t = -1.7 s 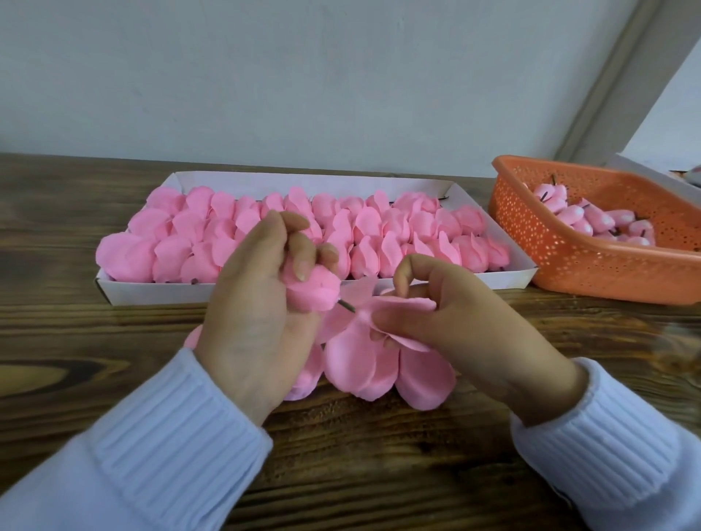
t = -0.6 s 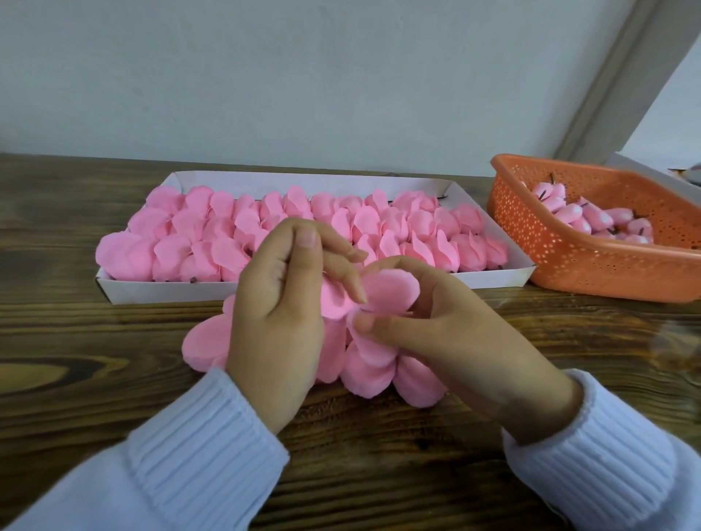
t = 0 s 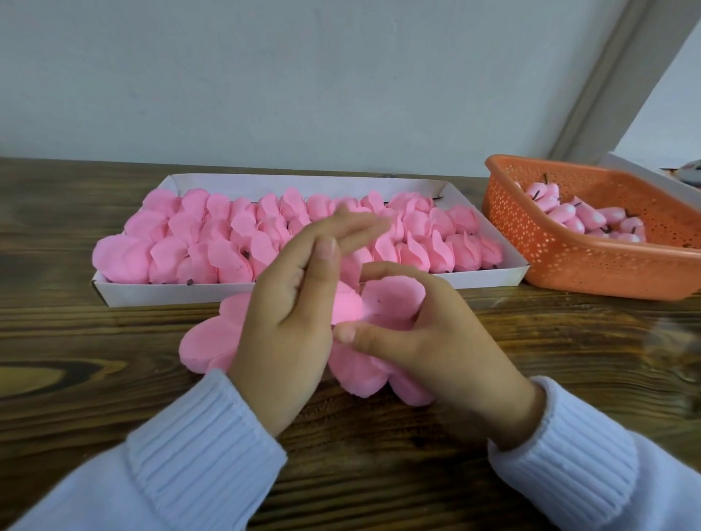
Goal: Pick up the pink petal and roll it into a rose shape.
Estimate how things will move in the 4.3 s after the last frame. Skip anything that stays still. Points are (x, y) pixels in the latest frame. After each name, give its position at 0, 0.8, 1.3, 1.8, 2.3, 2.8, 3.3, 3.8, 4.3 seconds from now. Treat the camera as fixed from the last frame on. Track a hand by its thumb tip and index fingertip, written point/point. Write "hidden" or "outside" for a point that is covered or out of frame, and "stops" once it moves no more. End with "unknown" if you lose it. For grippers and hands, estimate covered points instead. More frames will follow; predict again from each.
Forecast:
pink foam rose: (344, 303) (332, 298) (321, 276) (340, 293) (343, 294) (327, 272) (351, 276) (342, 292) (328, 297)
pink five-lobed petal sheet: (383, 310) (381, 328) (375, 308) (383, 301) (385, 315) (365, 321) (362, 323) (368, 360) (375, 354)
left hand: (329, 235)/(375, 215) (420, 323)/(434, 274) (362, 279)/(390, 243) (400, 303)/(400, 236) (394, 293)/(415, 333) (370, 243)/(397, 248) (426, 331)/(436, 250) (409, 306)/(427, 262) (388, 290)/(418, 257)
right hand: (326, 333)/(341, 291) (345, 332)/(325, 304) (367, 281)/(354, 283) (380, 274)/(376, 285) (363, 289)/(363, 269) (355, 305)/(384, 257) (366, 298)/(366, 255) (360, 316)/(338, 267) (388, 270)/(351, 298)

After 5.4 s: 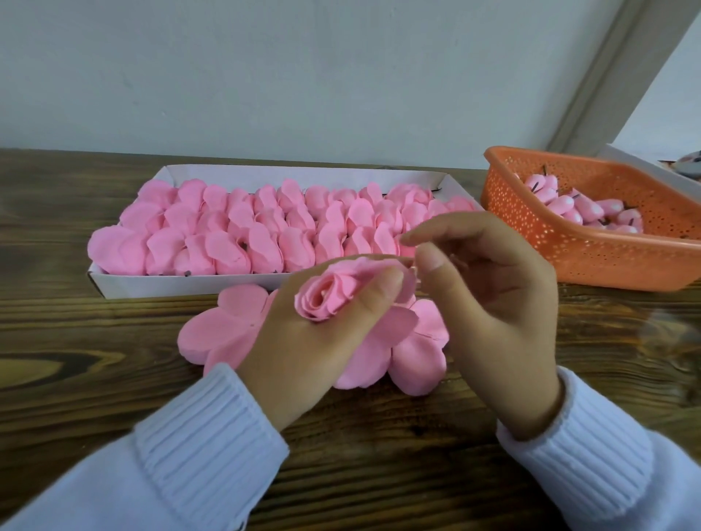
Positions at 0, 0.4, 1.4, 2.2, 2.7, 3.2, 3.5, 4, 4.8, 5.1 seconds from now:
pink foam rose: (337, 290) (317, 271) (317, 273) (347, 293) (338, 284) (358, 300) (329, 277) (363, 300) (367, 305) (383, 315)
pink five-lobed petal sheet: (378, 334) (368, 333) (384, 306) (404, 337) (391, 338) (387, 279) (352, 256) (400, 289) hidden hidden
left hand: (395, 284)/(423, 277) (377, 249)/(401, 261) (400, 258)/(416, 253) (408, 297)/(425, 299) (411, 280)/(401, 273) (442, 323)/(406, 231) (397, 277)/(384, 218) (448, 314)/(424, 300) (427, 353)/(397, 286) (398, 361)/(444, 283)
right hand: (415, 248)/(410, 240) (356, 309)/(364, 266) (378, 274)/(364, 283) (414, 256)/(404, 249) (363, 298)/(361, 264) (373, 298)/(336, 287) (371, 282)/(378, 256) (394, 260)/(435, 217) (397, 259)/(391, 275) (343, 321)/(352, 249)

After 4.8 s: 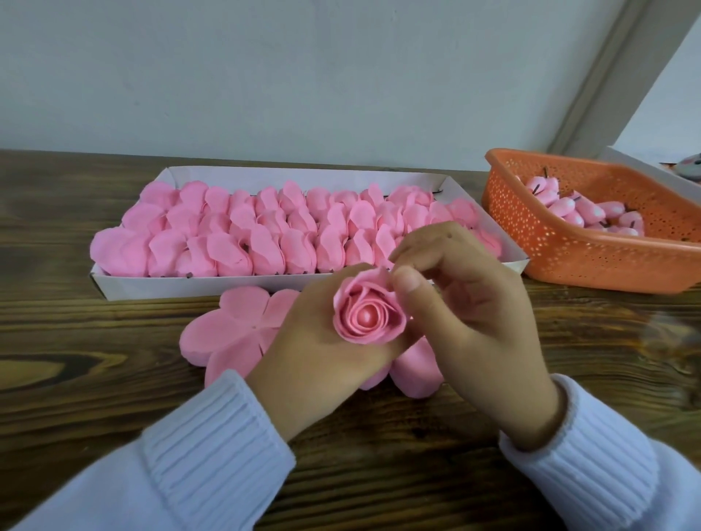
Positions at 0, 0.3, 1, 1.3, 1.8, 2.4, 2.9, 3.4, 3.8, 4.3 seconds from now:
pink foam rose: (369, 308) (386, 318) (334, 276) (333, 271) (344, 273) (321, 274) (332, 278) stops
left hand: (429, 356)/(399, 289) (400, 363)/(447, 286) (408, 285)/(399, 259) (409, 282)/(388, 281) (408, 295)/(406, 277) (395, 269)/(392, 282) (406, 288)/(408, 296) (400, 274)/(388, 300) (409, 286)/(397, 297) (396, 279)/(397, 304)
right hand: (400, 262)/(394, 278) (346, 323)/(355, 251) (361, 290)/(361, 328) (362, 298)/(367, 326) (358, 301)/(336, 313) (354, 299)/(331, 282) (366, 290)/(317, 314) (353, 307)/(332, 309) (359, 298)/(331, 318) (358, 296)/(313, 308)

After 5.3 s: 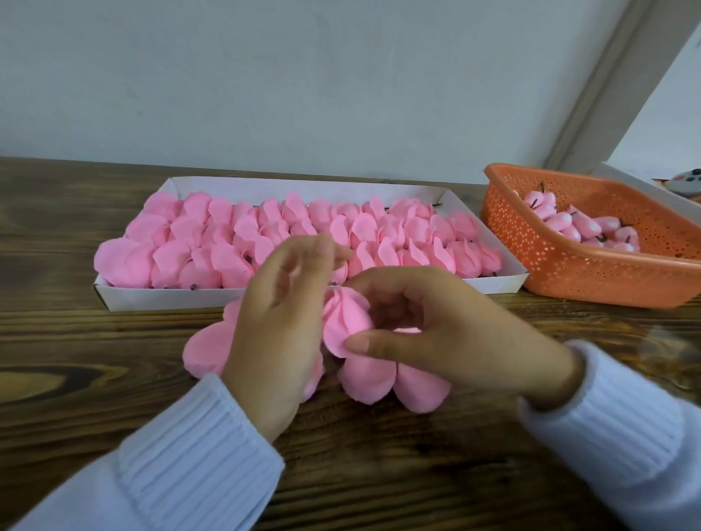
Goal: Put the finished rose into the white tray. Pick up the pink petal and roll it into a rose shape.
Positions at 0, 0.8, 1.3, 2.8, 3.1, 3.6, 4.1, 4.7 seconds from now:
pink foam rose: (345, 320) (443, 186) hidden (444, 206) stops
pink rose bud with stem: hidden hidden hidden hidden (636, 83) (418, 285) (418, 288) (417, 291)
left hand: (323, 240)/(354, 264) (287, 263)/(315, 270) (305, 264)/(325, 275) (331, 284)/(339, 282) (338, 300)/(338, 275) (355, 313)/(358, 281) (353, 318)/(363, 297) (354, 316)/(358, 301)
right hand: (347, 343)/(332, 315) (453, 178)/(457, 186) (438, 202)/(440, 212) (561, 296)/(570, 302) (596, 98)/(599, 106) (406, 292)/(400, 292) (407, 295)/(396, 295) (406, 300)/(394, 296)

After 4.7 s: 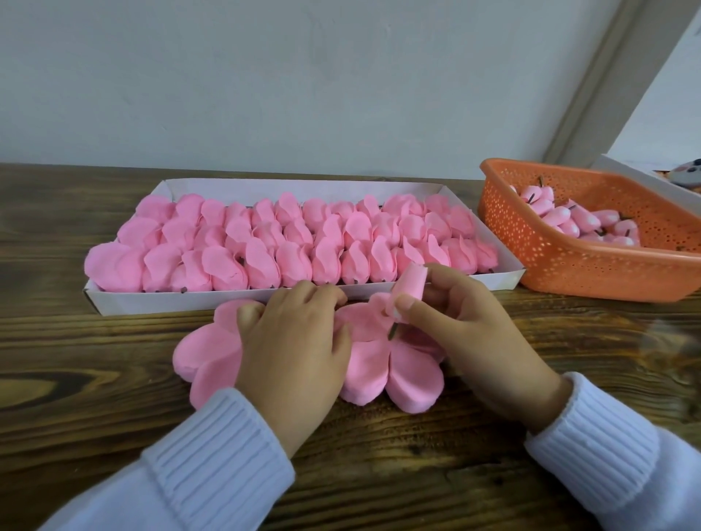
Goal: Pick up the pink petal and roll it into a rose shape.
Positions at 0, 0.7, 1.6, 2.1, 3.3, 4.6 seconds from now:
pink rose bud with stem: (407, 290) (408, 290) (439, 269) (420, 284) (397, 309) (396, 335)
pink five-lobed petal sheet: (390, 346) (390, 346) (379, 329) (379, 325) (397, 330) (414, 340)
left hand: (345, 316)/(350, 301) (340, 314)/(352, 303) (355, 279)/(356, 293) (364, 281)/(358, 278) (388, 346)/(409, 322) (436, 342)/(437, 332)
right hand: (397, 299)/(386, 295) (396, 299)/(385, 297) (428, 275)/(414, 266) (400, 299)/(397, 262) (381, 327)/(373, 298) (408, 303)/(438, 258)

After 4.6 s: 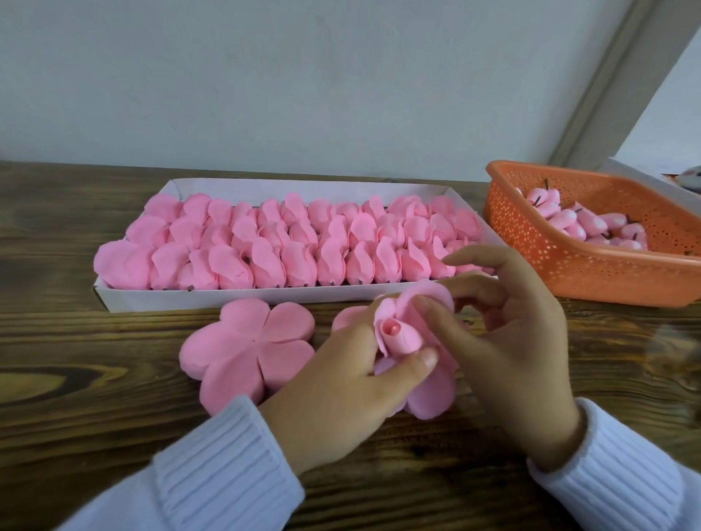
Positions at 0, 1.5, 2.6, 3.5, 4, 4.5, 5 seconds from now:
pink rose bud with stem: (400, 336) (370, 340) (340, 320) (335, 320) (380, 354) (349, 320) (380, 347)
pink five-lobed petal sheet: (418, 342) (392, 338) (390, 325) (393, 333) (414, 360) (390, 326) (413, 334)
left hand: (440, 344)/(441, 334) (454, 360)/(453, 298) (418, 296)/(438, 257) (399, 282)/(435, 297) unknown
right hand: (413, 304)/(443, 260) (385, 335)/(371, 288) (411, 308)/(420, 290) (390, 339)/(397, 277) (395, 358)/(358, 309) (404, 311)/(403, 307) (412, 307)/(433, 300)

